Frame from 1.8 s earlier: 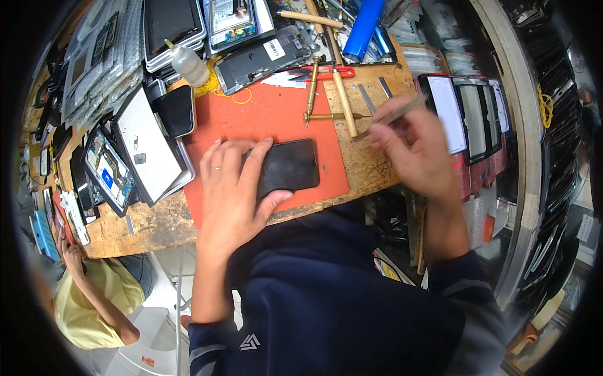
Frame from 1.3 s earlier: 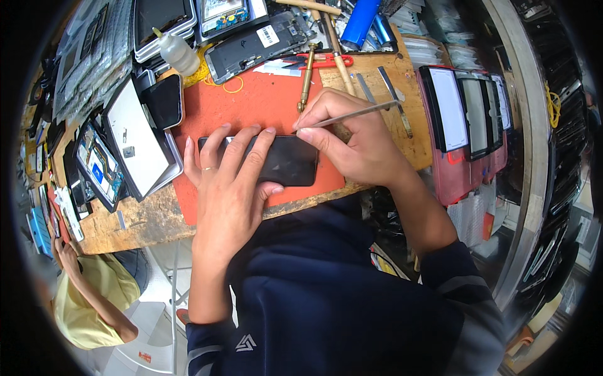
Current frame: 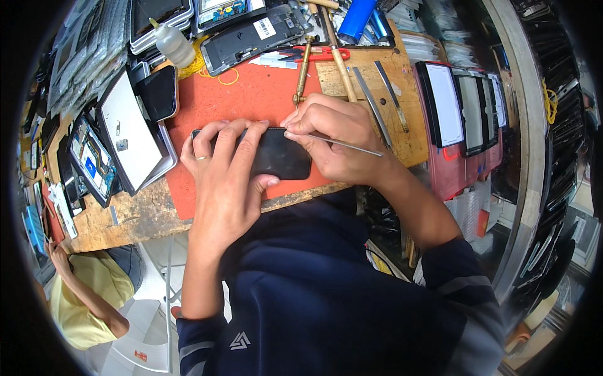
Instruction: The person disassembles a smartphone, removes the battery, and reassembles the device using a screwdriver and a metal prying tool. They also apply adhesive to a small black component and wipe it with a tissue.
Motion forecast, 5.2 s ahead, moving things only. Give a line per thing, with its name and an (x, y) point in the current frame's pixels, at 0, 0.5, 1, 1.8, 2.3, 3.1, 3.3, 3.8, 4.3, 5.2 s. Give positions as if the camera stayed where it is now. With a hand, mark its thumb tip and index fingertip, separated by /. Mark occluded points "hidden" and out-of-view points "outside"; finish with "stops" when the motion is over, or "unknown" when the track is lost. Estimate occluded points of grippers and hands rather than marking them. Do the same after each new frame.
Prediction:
black smartphone: (254, 153) (251, 159) (246, 170) (256, 183) (264, 184) (260, 183) (265, 184) (268, 185) (265, 180) (264, 181)
flat metal prying tool: (334, 142) (338, 111) (345, 135) (363, 203) (332, 192) (275, 111) stops
left hand: (274, 174)/(265, 126) (272, 179)/(262, 134) (275, 194)/(270, 171) (271, 193)/(270, 188) (260, 194)/(247, 193) (280, 192)/(261, 193) (283, 195)/(265, 196) (282, 196)/(267, 197) (278, 190)/(264, 186) (277, 189)/(263, 190)
right hand: (291, 132)/(297, 129) (288, 133)/(294, 131) (293, 159)/(298, 157) (312, 198)/(317, 193) (314, 192)/(311, 184) outside outside outside outside outside

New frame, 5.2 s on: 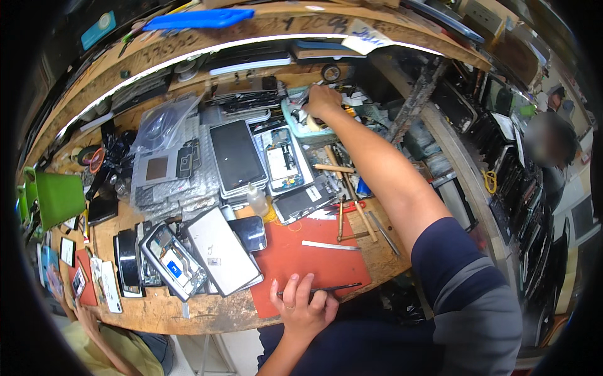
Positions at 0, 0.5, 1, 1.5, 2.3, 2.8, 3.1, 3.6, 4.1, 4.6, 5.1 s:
black smartphone: (318, 290) (323, 287) (319, 284) (318, 283) (318, 284) (317, 281) (310, 275) stops
small black plastic card: hidden (326, 141) (336, 291) (332, 292) (329, 292) (322, 279) (322, 259) (317, 254) (309, 253) (297, 255) (297, 256)
left hand: (327, 296)/(320, 295) (328, 293)/(324, 289) (327, 293)/(322, 285) (322, 296)/(321, 285) (322, 295)/(322, 287) (323, 287)/(311, 273) (311, 289)/(279, 258) (310, 290)/(274, 258) (311, 291)/(275, 258) (312, 290)/(274, 256) (309, 290)/(284, 257)
right hand: (303, 109)/(313, 99) (339, 135)/(330, 130) (351, 302)/(347, 294) (344, 302)/(343, 295) (344, 297)/(345, 292) (338, 284)/(342, 279) (329, 259)/(328, 256) (322, 257)/(322, 249) (312, 259)/(313, 255) (301, 262)/(304, 257) (300, 259)/(302, 253)

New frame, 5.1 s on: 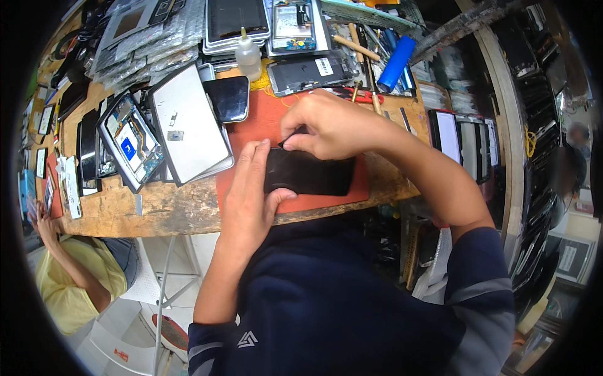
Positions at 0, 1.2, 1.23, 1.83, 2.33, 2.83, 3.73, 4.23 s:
small black plastic card: (286, 140) (354, 157) (355, 158) (344, 153) (352, 153) (352, 153) (354, 162) (355, 170)
clear squeeze bottle with needle tip: (249, 59) (249, 59) (249, 59) (249, 59) (249, 59) (262, 56) (294, 151) (354, 85)
left hand: (291, 191)/(267, 141) (284, 192)/(263, 146) (284, 192)/(264, 146) (284, 191)/(264, 146) (289, 195)/(266, 145) (287, 192)/(262, 148) (287, 193)/(261, 153) (280, 189)/(261, 159)
right hand: (288, 147)/(292, 141) (353, 158)/(355, 153) (353, 158)/(356, 153) (340, 154)/(346, 152) (310, 79)/(309, 71) (252, 69)/(261, 38) (288, 161)/(275, 134) (354, 78)/(333, 63)

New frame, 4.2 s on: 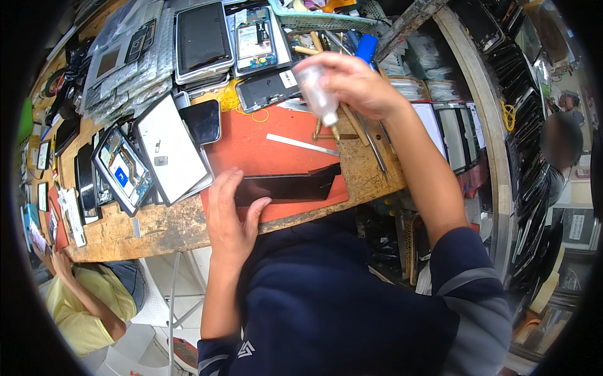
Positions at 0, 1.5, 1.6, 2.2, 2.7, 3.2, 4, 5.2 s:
black smartphone: (279, 189) (283, 200) stops
small black plastic card: (326, 173) (331, 208) stops
clear squeeze bottle with needle tip: (317, 91) (396, 207) (396, 208) (392, 213) (392, 214) (392, 215) (392, 211) (393, 209)
left hand: (263, 200)/(240, 173) (299, 210)/(312, 206) stops
right hand: (315, 85)/(296, 74) (379, 226)/(403, 194) (378, 226)/(405, 195) (374, 223)/(402, 199) (375, 227)/(398, 198) (375, 228)/(400, 197) (374, 224)/(400, 193) (377, 220)/(399, 190)

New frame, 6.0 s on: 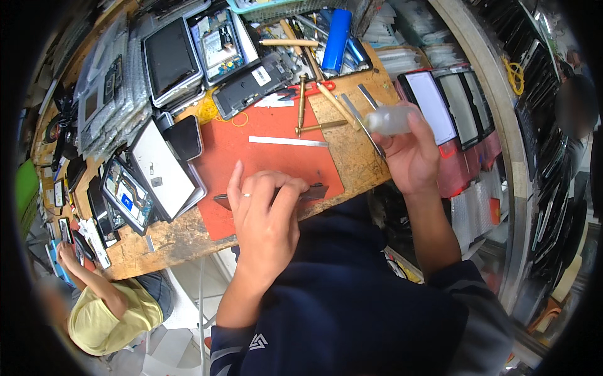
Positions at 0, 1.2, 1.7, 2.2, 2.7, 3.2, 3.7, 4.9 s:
black smartphone: (269, 194) (228, 168) (224, 177) (244, 179) (232, 170) (232, 178) (218, 171) (262, 168)
small black plastic card: (314, 193) (249, 145) (245, 156) hidden hidden hidden hidden hidden
clear squeeze bottle with needle tip: (392, 120) (300, 14) (278, 18) outside (80, 157) (105, 138) hidden hidden
left hand: (284, 200)/(298, 191) (208, 167)/(204, 160) (203, 184)/(197, 178) (223, 189)/(215, 184) (227, 168)/(215, 162) (243, 176)/(224, 168) (232, 163)/(219, 152) (259, 175)/(264, 167)
right hand: (412, 117)/(397, 102) (288, 18)/outside (269, 25)/(276, 5) (277, 9)/outside (85, 163)/(71, 152) (107, 143)/(99, 136) (59, 165)/(53, 150) outside

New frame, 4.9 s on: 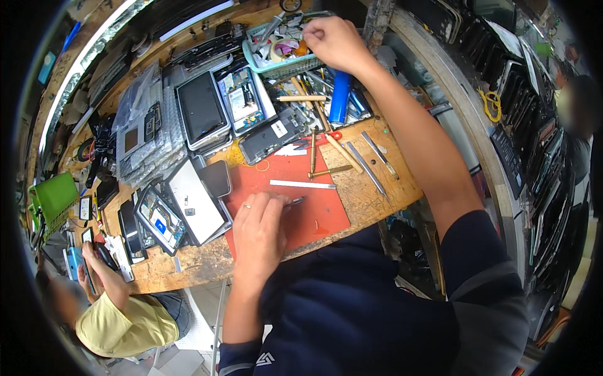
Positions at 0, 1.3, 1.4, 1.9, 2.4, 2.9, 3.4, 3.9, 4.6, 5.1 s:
black smartphone: (281, 206) (265, 186) (263, 180) (271, 196) (287, 210) (283, 218) (287, 216) stops
flat metal prying tool: (302, 184) (302, 184) (302, 184) (313, 185) (311, 176) (361, 190) (339, 204) (320, 199) stops
small black plastic card: hidden (271, 159) (269, 153) (284, 179) (310, 206) (313, 218) (312, 221) (310, 215) (310, 206) (306, 207)
white tissue: hidden (311, 227) (286, 225) (291, 215) stops
left hand: (278, 211)/(282, 205) (250, 182)/(246, 168) (245, 178)/(243, 162) (254, 193)/(258, 185) (288, 221)/(292, 208) (289, 227)/(297, 217) (287, 229)/(296, 217) (285, 222)/(294, 211) (281, 218)/(293, 205) (280, 217)/(289, 206)
right hand: (303, 37)/(304, 33) (322, 231)/(320, 226) (301, 225)/(300, 222) (329, 189)/(328, 179) (333, 188)/(328, 176) (342, 200)/(343, 195) (330, 210)/(326, 208) (314, 204)/(314, 203) (352, 194)/(350, 192) (356, 200)/(352, 196)

